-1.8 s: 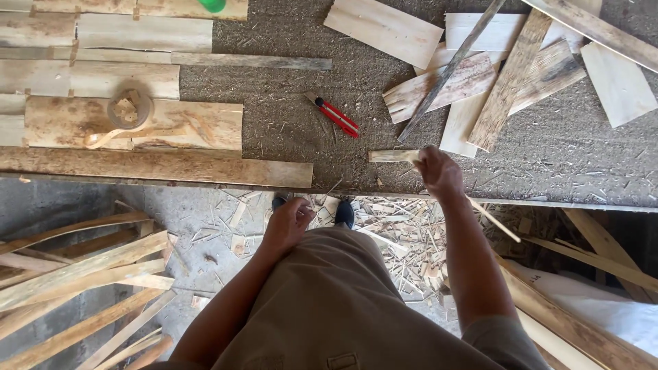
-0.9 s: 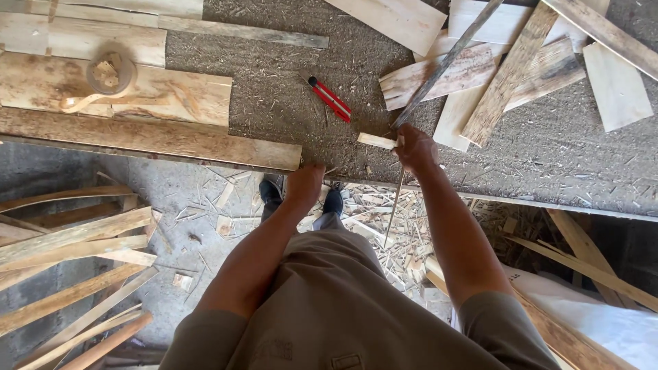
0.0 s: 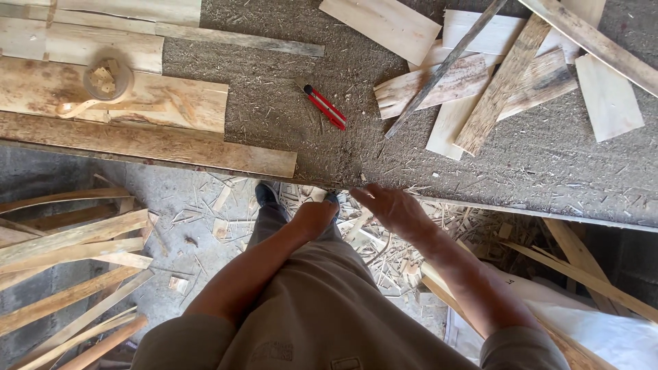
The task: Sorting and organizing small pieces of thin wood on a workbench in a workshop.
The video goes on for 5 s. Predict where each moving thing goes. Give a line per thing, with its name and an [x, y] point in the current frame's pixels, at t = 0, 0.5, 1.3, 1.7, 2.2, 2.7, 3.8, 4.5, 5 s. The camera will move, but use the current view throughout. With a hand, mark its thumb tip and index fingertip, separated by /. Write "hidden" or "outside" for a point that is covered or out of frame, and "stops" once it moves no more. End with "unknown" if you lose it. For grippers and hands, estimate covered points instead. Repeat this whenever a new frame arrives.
red utility knife: [325, 107] [325, 107] [325, 107] [325, 107] [325, 107] [359, 99] [334, 42] stops
narrow dark wood strip: [444, 68] [444, 68] [469, 74] [514, 79] [513, 89] [513, 89] hidden hidden hidden
thin pale wood sliver: hidden hidden [437, 57] [523, 49] [510, 75] [510, 75] hidden hidden hidden
long grey-streaked wood strip: [72, 237] [72, 237] [72, 237] [72, 237] [72, 237] [72, 237] [72, 237] [72, 237] [41, 286]
left hand: [330, 216]/[330, 212] [305, 227]/[301, 217] [279, 228]/[273, 216] [299, 212]/[272, 179] [298, 214]/[275, 180] [292, 217]/[273, 182] [234, 234]/[213, 221] outside outside
right hand: [375, 205]/[356, 193] [487, 111]/[487, 104] [444, 103]/[453, 104] [486, 81]/[488, 85] [348, 131]/[359, 104] [374, 114]/[388, 95] [253, 224]/[245, 218] [222, 221]/[214, 213] [219, 220]/[214, 211]

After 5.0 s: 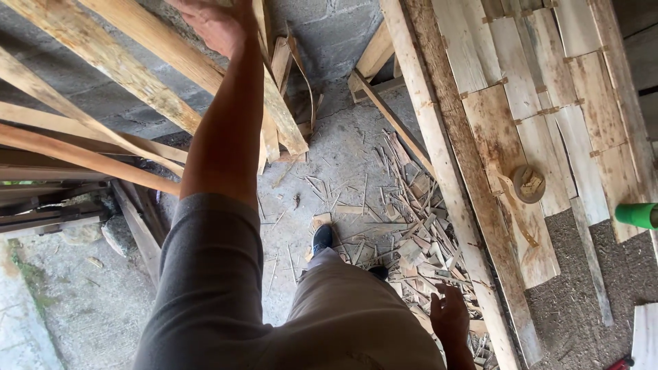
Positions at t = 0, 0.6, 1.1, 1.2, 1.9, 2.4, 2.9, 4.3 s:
long wood strip with dark knot: hidden hidden hidden hidden [250, 115] [227, 99] [273, 73] [380, 154]
long grey-streaked wood strip: [262, 77] [261, 69] [270, 74] [271, 77] [239, 100] [173, 52] [259, 2] [317, 54]
left hand: outside outside outside [243, 0]/outside [204, 7]/[157, 6] [202, 46]/[175, 62] [277, 21]/outside [405, 152]/[422, 101]
right hand: [433, 295]/[437, 286] [442, 301]/[446, 292] [441, 304]/[445, 296] [441, 305]/[445, 296] [441, 303]/[445, 295] [444, 303]/[448, 296] [441, 301]/[446, 293] [370, 289]/[417, 250]

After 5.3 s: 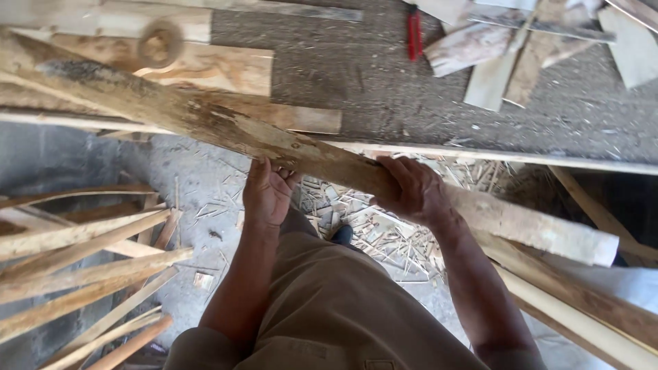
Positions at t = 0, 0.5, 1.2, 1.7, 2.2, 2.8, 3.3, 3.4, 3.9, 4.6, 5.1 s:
long wood strip with dark knot: [303, 154] [365, 100] [408, 66] [466, 129] [495, 146] [519, 155] [517, 153] [521, 153] [525, 154] [527, 159] [522, 148]
long grey-streaked wood strip: [72, 95] [255, 46] outside [415, 48] [415, 48] [415, 48] [415, 48] [415, 48] [415, 48] [415, 48] [409, 44]
left hand: [262, 158]/[270, 141] [335, 88]/[340, 85] [351, 41]/[363, 35] [300, 68]/[308, 74] [342, 103]/[310, 96] [372, 114]/[347, 107] [384, 120]/[366, 110] [389, 116]/[369, 107] [390, 121]/[369, 107] [378, 129]/[364, 118] [379, 126]/[359, 115]
right hand: [371, 203]/[381, 158] [436, 103]/[447, 65] [496, 77]/[506, 50] [547, 143]/[553, 115] [586, 155]/[587, 132] [605, 163]/[603, 139] [594, 155]/[599, 139] [597, 155]/[597, 136] [587, 155]/[589, 137] [578, 151]/[583, 139] [508, 93]/[516, 60]

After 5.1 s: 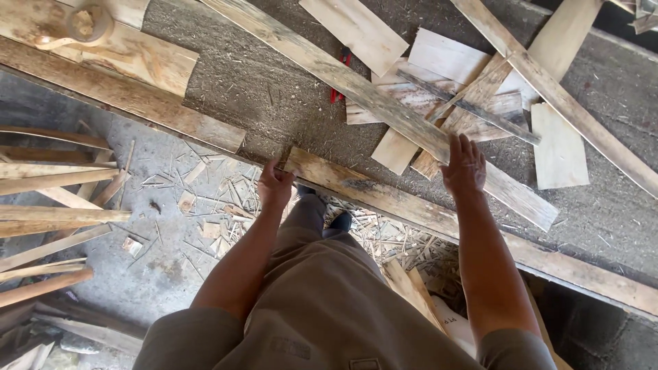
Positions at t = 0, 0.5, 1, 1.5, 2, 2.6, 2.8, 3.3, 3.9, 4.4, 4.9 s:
long wood strip with dark knot: [452, 225] [469, 217] stops
long grey-streaked wood strip: [355, 86] [349, 80] [328, 89] [321, 37] [316, 60] [348, 58] [365, 50] [402, 48] [407, 51] [426, 47] [432, 54]
long curved pale wood strip: [560, 101] [560, 101] [560, 101] [560, 101] [560, 101] [560, 101] [560, 101] [560, 101] [596, 118] [599, 105] [599, 105]
wide tan veneer sheet: [560, 43] [560, 43] [560, 43] [560, 43] [537, 27] [504, 10] [484, 25] [502, 79] stops
left hand: [295, 174]/[277, 158] [316, 118]/[315, 112] [321, 62]/[324, 66] outside [237, 7]/outside outside outside outside outside/[362, 3] outside/[388, 6] [420, 18]/[420, 33]
right hand: [440, 167]/[453, 133] [457, 170]/[465, 142] [487, 150]/[492, 120] [506, 70]/[525, 59] [500, 46]/[553, 41] [461, 72]/[503, 46] [461, 82]/[497, 52] [512, 93]/[541, 74] [540, 140]/[594, 143] [521, 116]/[580, 102] [488, 52]/[487, 21]

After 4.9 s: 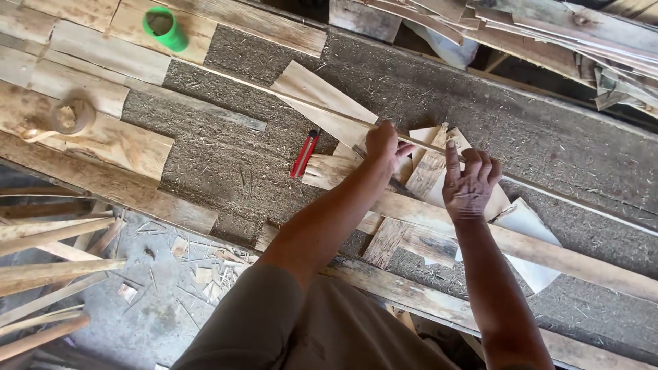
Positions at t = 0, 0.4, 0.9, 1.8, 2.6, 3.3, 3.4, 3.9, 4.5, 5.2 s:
long grey-streaked wood strip: [411, 141] [416, 133] [425, 128] [420, 150] [440, 149] [472, 121] [478, 119] [525, 117] [491, 112] [497, 109]
left hand: [390, 121]/[394, 130] [390, 107]/[374, 126] [270, 83]/[274, 86] [207, 89]/[217, 91] [207, 87]/[215, 88] [223, 61]/[229, 68] [244, 60]/[245, 67] [307, 48]/[308, 51] [320, 63]/[320, 60] [321, 71]/[322, 56]
right hand: [458, 163]/[452, 140] [473, 155]/[469, 121] [483, 164]/[480, 114] [486, 181]/[476, 140] [495, 153]/[486, 132] [529, 126]/[536, 112] [543, 133]/[543, 116] [555, 146]/[602, 116] [487, 197]/[514, 174] [464, 208]/[486, 186]

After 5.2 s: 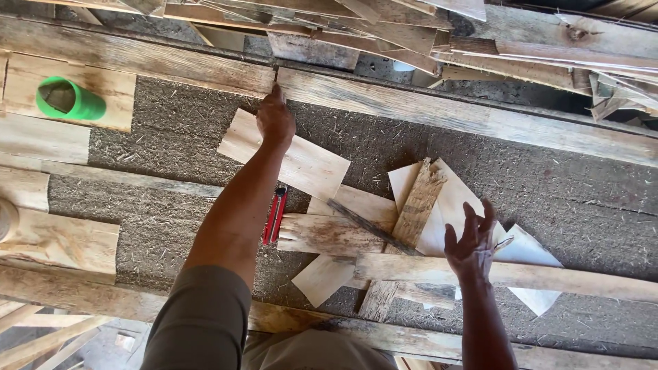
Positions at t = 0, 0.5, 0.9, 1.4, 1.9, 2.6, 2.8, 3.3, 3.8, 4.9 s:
long curved pale wood strip: [509, 274] [509, 274] [509, 274] [509, 274] [509, 274] [550, 339] [540, 341] [519, 323] [466, 337] [466, 337]
left hand: [277, 101]/[275, 84] [281, 103]/[276, 75] [280, 104]/[274, 76] [279, 102]/[272, 72] [290, 155]/[294, 156] [373, 290]/[392, 279] [374, 328]/[382, 295] [263, 351]/[257, 339] [218, 350]/[208, 336] [219, 326]/[210, 307]
right hand: [448, 228]/[467, 205] [450, 229]/[470, 208] [454, 160]/[486, 137] [471, 132]/[508, 125] [465, 172]/[498, 148] [397, 297]/[391, 288] [406, 287]/[393, 289] [484, 270]/[479, 268] [378, 326]/[386, 317] [300, 345]/[298, 320]

